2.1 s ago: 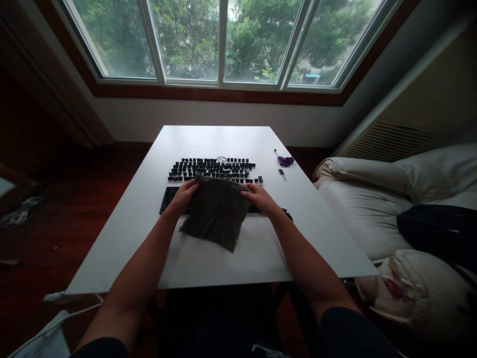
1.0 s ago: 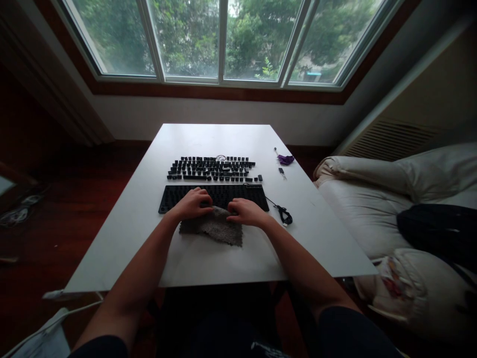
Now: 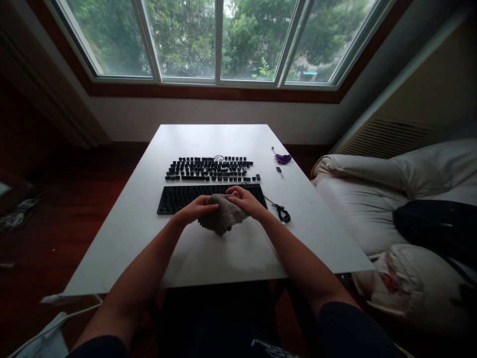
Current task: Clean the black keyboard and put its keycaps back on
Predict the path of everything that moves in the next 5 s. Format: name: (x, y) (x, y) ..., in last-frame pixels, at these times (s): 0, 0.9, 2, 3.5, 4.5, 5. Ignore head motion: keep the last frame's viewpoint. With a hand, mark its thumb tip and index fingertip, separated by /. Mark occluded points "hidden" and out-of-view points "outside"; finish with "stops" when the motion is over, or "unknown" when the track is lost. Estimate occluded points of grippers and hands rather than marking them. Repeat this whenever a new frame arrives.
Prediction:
grey cleaning cloth: (221, 214) (220, 204) (222, 206) (228, 202) (210, 196) (166, 188)
left hand: (218, 207)/(221, 207) (216, 195)/(215, 197) (217, 193)/(215, 190) (226, 205)/(225, 199) (166, 191)/(166, 185) (169, 197)/(164, 180)
right hand: (228, 199)/(227, 194) (225, 202)/(229, 199) (225, 200)/(222, 197) (227, 195)/(230, 193) (209, 191)/(209, 188) (169, 187)/(168, 182)

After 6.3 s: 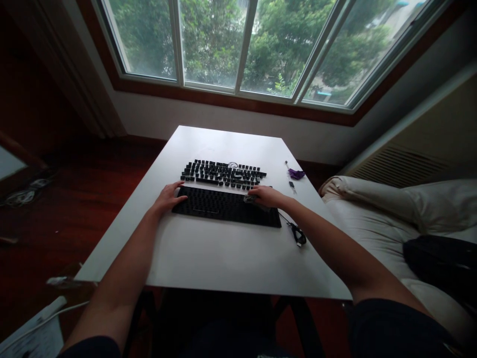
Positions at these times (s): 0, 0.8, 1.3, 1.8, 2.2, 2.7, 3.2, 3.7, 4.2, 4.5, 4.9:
grey cleaning cloth: (251, 199) (226, 192) (190, 198) (248, 204) (277, 205) (193, 203) (193, 201) (255, 207) (268, 203) (205, 202) (182, 202)
right hand: (256, 200)/(249, 198) (230, 195)/(223, 188) (194, 196)/(190, 195) (255, 205)/(246, 203) (282, 206)/(274, 204) (199, 204)/(194, 199) (199, 202)/(193, 200) (264, 209)/(254, 206) (270, 206)/(265, 200) (207, 200)/(200, 192) (184, 202)/(180, 197)

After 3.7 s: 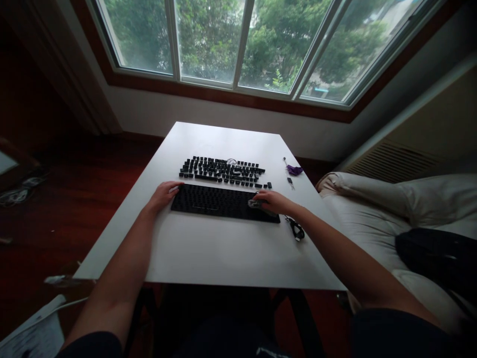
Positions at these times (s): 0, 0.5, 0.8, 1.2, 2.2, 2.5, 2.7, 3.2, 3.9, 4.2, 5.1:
grey cleaning cloth: (254, 203) (268, 199) (205, 198) (182, 199) (268, 211) (290, 209) (259, 203) (180, 205) (250, 212) (286, 217) (184, 212)
right hand: (263, 205)/(253, 202) (270, 202)/(264, 196) (206, 197)/(200, 188) (183, 199)/(179, 194) (275, 212)/(266, 210) (288, 207)/(282, 204) (263, 204)/(257, 197) (186, 203)/(181, 202) (257, 213)/(248, 212) (288, 215)/(280, 214) (188, 212)/(183, 209)

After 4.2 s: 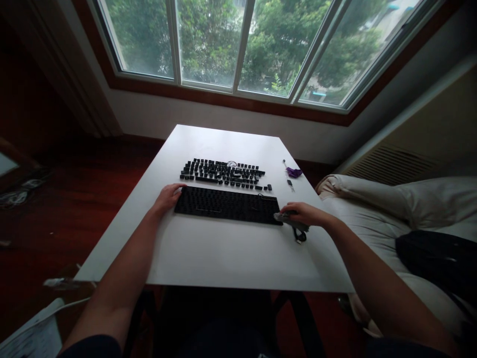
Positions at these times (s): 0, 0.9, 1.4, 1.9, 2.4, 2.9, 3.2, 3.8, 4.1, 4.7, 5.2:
grey cleaning cloth: (287, 219) (185, 214) (236, 219) (297, 209) (265, 199) (278, 223) (265, 206) (248, 196) (247, 210) (249, 199) (231, 196)
left hand: (181, 193)/(187, 186) (180, 193)/(187, 186) (181, 193)/(188, 186) (181, 192)/(188, 186) (203, 209)/(204, 190) (203, 211)/(204, 190) (203, 211)/(204, 190) (203, 211)/(204, 190) (203, 211)/(204, 190) (203, 211)/(204, 190) (200, 208)/(201, 187)
right hand: (289, 217)/(281, 216) (189, 214)/(185, 211) (241, 219)/(232, 216) (295, 206)/(290, 203) (267, 196)/(266, 194) (274, 217)/(268, 217) (267, 202)/(262, 199) (252, 199)/(247, 197) (253, 211)/(245, 210) (253, 202)/(248, 198) (232, 200)/(229, 197)

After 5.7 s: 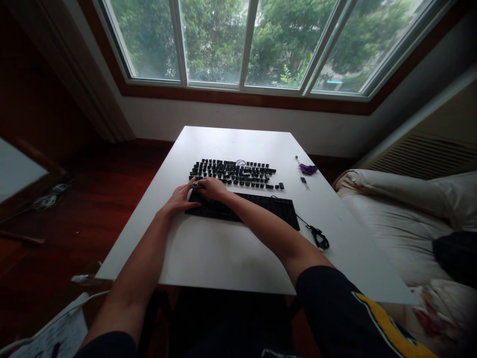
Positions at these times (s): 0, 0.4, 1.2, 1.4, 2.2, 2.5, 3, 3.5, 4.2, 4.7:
grey cleaning cloth: (198, 188) (206, 192) (291, 204) (306, 206) (302, 207) (275, 203) (280, 214) (224, 199) (194, 192) (193, 194)
left hand: (199, 204)/(194, 179) (199, 204)/(195, 179) (200, 205)/(198, 187) (200, 205)/(198, 187) (200, 204)/(198, 187) (200, 204)/(198, 187) (200, 204)/(198, 188) (192, 194)/(197, 187) stops
right hand: (196, 190)/(198, 187) (206, 192)/(205, 189) (295, 206)/(289, 202) (306, 208)/(302, 204) (305, 207)/(299, 203) (284, 208)/(275, 203) (292, 217)/(280, 215) (234, 199)/(225, 196) (198, 199)/(195, 198) (199, 199)/(194, 198)

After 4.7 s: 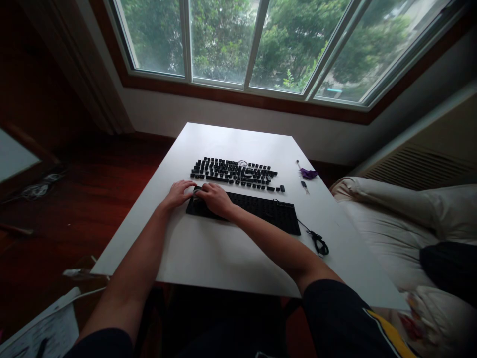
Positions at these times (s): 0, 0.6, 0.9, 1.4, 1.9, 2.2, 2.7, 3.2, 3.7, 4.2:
grey cleaning cloth: (198, 192) (195, 195) (185, 224) (198, 208) (209, 196) (202, 216) (208, 210) (222, 194) (224, 190) (215, 216)
left hand: (194, 194)/(197, 186) (191, 194)/(196, 186) (192, 194)/(196, 186) (192, 194)/(196, 186) (190, 193)/(196, 185) (191, 192)/(196, 185) (206, 194)/(209, 188) (202, 192)/(204, 186) stops
right hand: (203, 198)/(198, 196) (198, 202)/(193, 201) (192, 218)/(185, 220) (204, 214)/(198, 214) (214, 200)/(207, 198) (211, 213)/(203, 213) (214, 217)/(208, 216) (227, 198)/(219, 195) (229, 195)/(221, 192) (223, 216)/(215, 215)

